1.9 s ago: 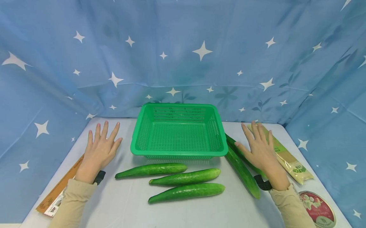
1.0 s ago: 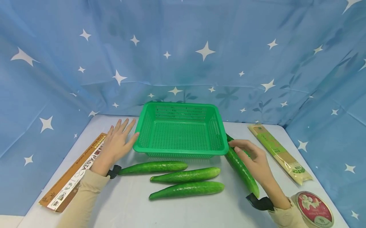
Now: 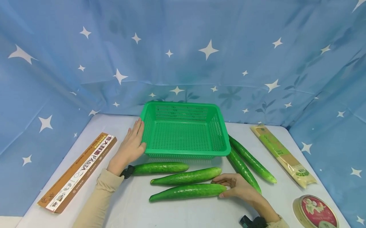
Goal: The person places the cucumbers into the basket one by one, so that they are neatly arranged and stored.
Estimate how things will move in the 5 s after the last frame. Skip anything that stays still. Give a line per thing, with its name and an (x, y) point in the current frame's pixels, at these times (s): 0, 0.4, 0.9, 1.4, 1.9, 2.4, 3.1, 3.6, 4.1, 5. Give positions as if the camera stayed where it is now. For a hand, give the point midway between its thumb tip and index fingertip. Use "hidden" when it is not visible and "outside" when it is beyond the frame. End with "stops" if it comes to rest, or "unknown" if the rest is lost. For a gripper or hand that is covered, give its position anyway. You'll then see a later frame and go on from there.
green cucumber: (189, 191) (189, 191) (189, 191) (190, 191) (190, 180) (191, 142) (182, 105) (180, 116) (180, 119) (181, 122)
right hand: (219, 188) (218, 190) (219, 190) (222, 189) (225, 177) (231, 142) (210, 107) (202, 114) (203, 119) (205, 107)

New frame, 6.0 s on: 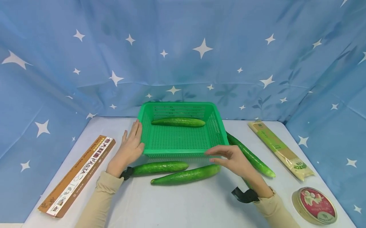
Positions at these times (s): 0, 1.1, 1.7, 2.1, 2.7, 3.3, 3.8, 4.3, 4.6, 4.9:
green cucumber: (186, 177) (187, 177) (186, 177) (185, 180) (181, 167) (182, 115) (181, 116) (179, 123) (178, 124) (178, 126)
right hand: (211, 156) (213, 170) (214, 170) (213, 172) (220, 157) (216, 114) (204, 113) (199, 119) (199, 121) (199, 124)

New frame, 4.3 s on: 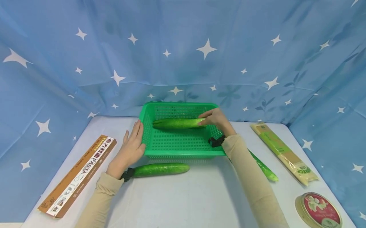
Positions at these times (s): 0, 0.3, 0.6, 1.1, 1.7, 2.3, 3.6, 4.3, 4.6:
green cucumber: (154, 169) (154, 169) (154, 169) (154, 169) (154, 169) (154, 169) (156, 170) (174, 175) (184, 178)
right hand: (201, 120) (201, 122) (201, 126) (202, 126) (196, 115) (183, 142) (180, 171) (201, 177) (210, 180)

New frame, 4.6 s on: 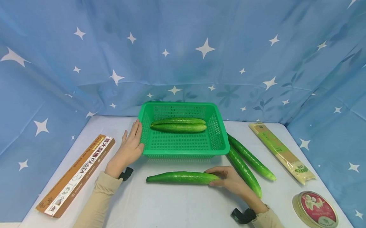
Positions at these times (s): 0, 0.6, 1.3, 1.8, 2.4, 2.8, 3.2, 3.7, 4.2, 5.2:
green cucumber: (183, 177) (188, 178) (190, 164) (186, 124) (180, 124) (178, 129) (178, 134) stops
right hand: (209, 179) (214, 177) (222, 158) (217, 123) (202, 119) (200, 125) (201, 131) (200, 133) (208, 121) (263, 151)

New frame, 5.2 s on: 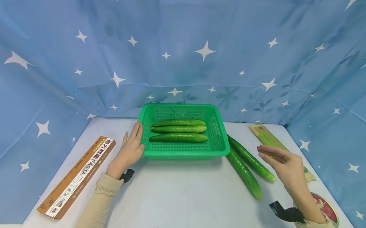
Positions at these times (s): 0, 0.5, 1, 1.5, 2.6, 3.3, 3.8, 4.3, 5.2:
green cucumber: (242, 170) (242, 170) (242, 171) (243, 171) hidden (234, 106) (195, 103) (180, 125) (179, 142)
right hand: (263, 151) (261, 177) (256, 183) (257, 182) unknown

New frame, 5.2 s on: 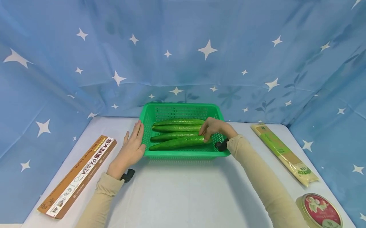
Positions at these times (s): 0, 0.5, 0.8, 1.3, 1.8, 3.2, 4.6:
green cucumber: (252, 161) (252, 161) (252, 161) (252, 161) (252, 161) (253, 160) (259, 148)
right hand: (204, 138) (204, 144) (205, 139) (213, 120) (250, 112) (268, 171) (280, 159)

